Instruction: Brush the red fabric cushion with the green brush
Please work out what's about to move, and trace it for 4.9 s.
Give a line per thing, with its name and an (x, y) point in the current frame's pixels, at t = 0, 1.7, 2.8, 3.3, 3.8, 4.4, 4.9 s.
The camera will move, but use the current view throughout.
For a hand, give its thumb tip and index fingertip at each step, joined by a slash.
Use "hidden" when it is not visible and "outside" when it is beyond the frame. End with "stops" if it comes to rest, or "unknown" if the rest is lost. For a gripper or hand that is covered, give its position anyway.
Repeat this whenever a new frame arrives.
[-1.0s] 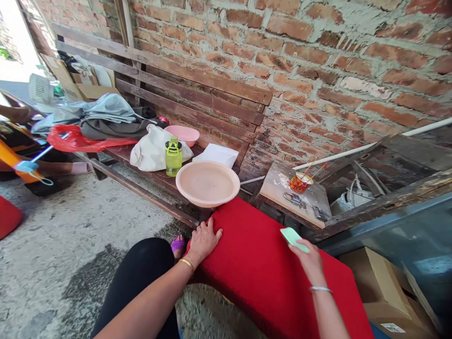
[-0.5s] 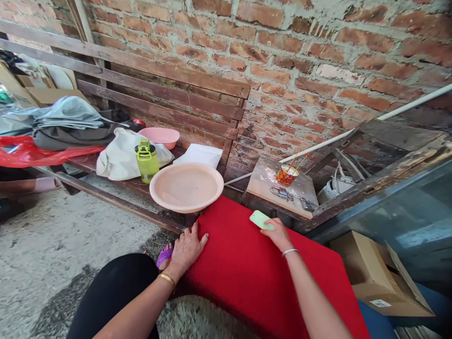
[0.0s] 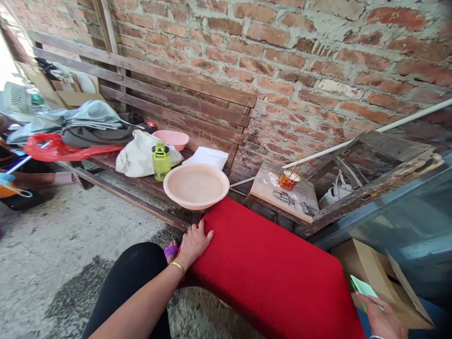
light green scrub brush: (364, 291) (301, 282) hidden (296, 292) outside outside (313, 325)
right hand: (360, 287)/(367, 295) (303, 292)/(303, 285) unknown

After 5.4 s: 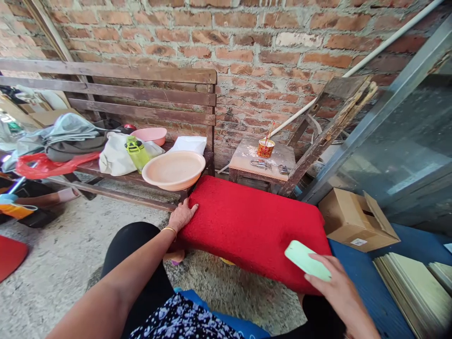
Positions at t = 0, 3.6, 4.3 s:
light green scrub brush: (308, 261) (232, 212) (223, 198)
left hand: (197, 203)/(188, 198) (182, 206)/(185, 206) (182, 211)/(185, 212)
right hand: (310, 272)/(307, 258) (229, 218)/(236, 215) (218, 201)/(227, 200)

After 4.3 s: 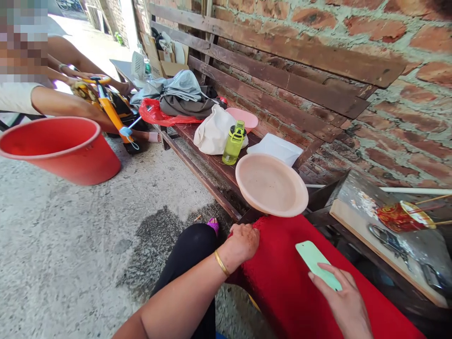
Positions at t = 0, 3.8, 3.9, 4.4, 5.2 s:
light green scrub brush: (318, 265) (373, 309) (317, 259) (381, 336) (313, 277)
left hand: (252, 238)/(252, 237) (261, 244)/(259, 226) stops
right hand: (315, 270)/(317, 267) (374, 321)/(370, 312) (317, 274)/(317, 265) outside (315, 294)/(313, 280)

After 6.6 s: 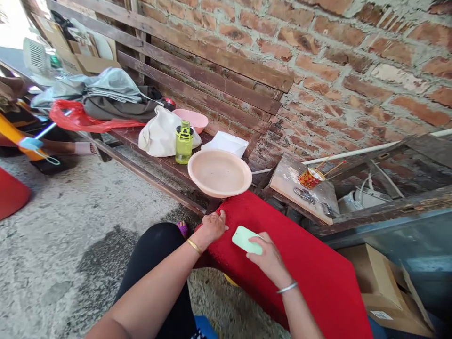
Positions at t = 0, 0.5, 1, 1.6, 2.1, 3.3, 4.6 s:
light green scrub brush: (248, 240) (259, 253) (272, 266) (337, 321) (287, 289) (285, 293) (276, 281)
left hand: (227, 227)/(222, 211) (226, 226)/(222, 211) (227, 227)/(222, 211) (226, 227)/(221, 211) (228, 227)/(222, 211) (225, 224)/(223, 212) (211, 217)/(214, 217)

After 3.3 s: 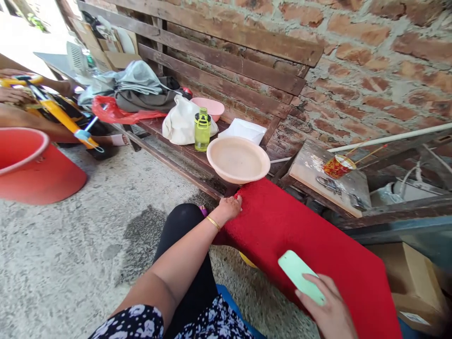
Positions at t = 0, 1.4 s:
light green scrub brush: (302, 277) (292, 265)
left hand: (242, 209)/(240, 198) (229, 202)/(231, 202)
right hand: (303, 290)/(302, 279) (293, 276)/(294, 267)

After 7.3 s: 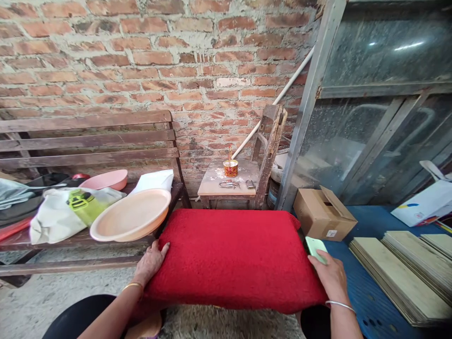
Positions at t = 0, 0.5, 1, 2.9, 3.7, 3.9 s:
light green scrub brush: (317, 250) (312, 249) (304, 234) hidden (276, 236) (312, 247)
right hand: (311, 253)/(313, 251) (309, 245)/(309, 246) (304, 235)/(304, 234) unknown

